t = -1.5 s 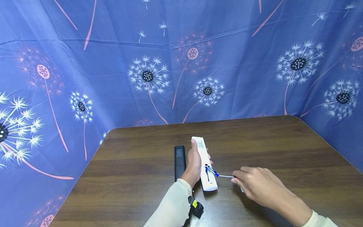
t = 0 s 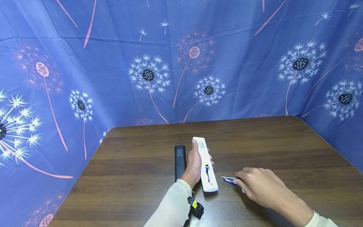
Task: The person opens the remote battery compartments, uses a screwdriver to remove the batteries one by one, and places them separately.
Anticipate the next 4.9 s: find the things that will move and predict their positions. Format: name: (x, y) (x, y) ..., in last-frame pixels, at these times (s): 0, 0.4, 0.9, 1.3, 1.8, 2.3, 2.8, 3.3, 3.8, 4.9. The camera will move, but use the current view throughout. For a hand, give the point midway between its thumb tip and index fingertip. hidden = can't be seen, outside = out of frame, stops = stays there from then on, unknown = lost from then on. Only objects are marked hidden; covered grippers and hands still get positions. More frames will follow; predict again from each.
yellow-handled screwdriver: (246, 180) (245, 179) (244, 178) (242, 177) (241, 177) (238, 176) (236, 174) (234, 174) stops
right hand: (241, 184) (240, 183) (239, 182) (238, 179) (236, 179) (232, 177) (230, 176) (228, 175) stops

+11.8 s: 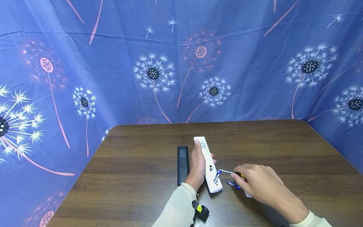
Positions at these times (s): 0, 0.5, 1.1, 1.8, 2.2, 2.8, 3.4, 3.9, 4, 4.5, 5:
blue and silver battery: (217, 177) (235, 197) (248, 199) stops

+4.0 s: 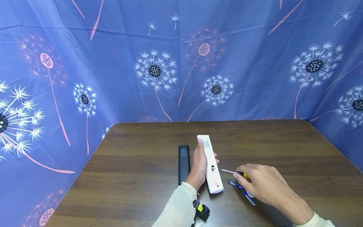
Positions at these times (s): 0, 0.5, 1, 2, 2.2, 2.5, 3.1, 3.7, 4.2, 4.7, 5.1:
yellow-handled screwdriver: (246, 175) (246, 175) (245, 174) (249, 172) (250, 170) (252, 168) (257, 163) (260, 166) (261, 170) (262, 173) (263, 173)
right hand: (240, 177) (241, 178) (240, 177) (243, 173) (245, 170) (247, 168) (252, 163) (257, 164) (259, 168) (260, 169) (260, 165)

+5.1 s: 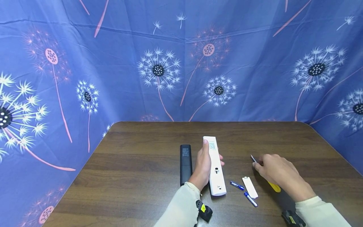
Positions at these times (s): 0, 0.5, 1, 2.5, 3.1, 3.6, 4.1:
left hand: (215, 144) (215, 144) (215, 145) (213, 143) (194, 137) (184, 137) (178, 138)
right hand: (261, 166) (250, 164) (235, 174) (220, 177) (223, 179) stops

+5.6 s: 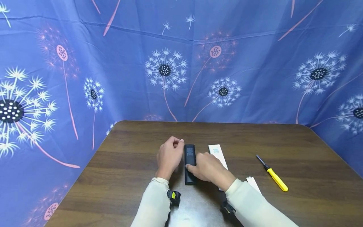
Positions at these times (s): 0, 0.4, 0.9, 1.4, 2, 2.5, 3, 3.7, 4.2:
black remote control: (190, 164) (190, 164) (191, 164) (191, 163) (193, 160) (196, 156) (197, 153) (196, 154) (194, 155)
left hand: (185, 142) (186, 142) (187, 143) (188, 144) (189, 144) (190, 146) (192, 144) (194, 142) (196, 141)
right hand: (196, 170) (192, 172) (191, 172) (193, 171) (195, 165) (199, 160) (199, 156) (196, 157) (195, 156)

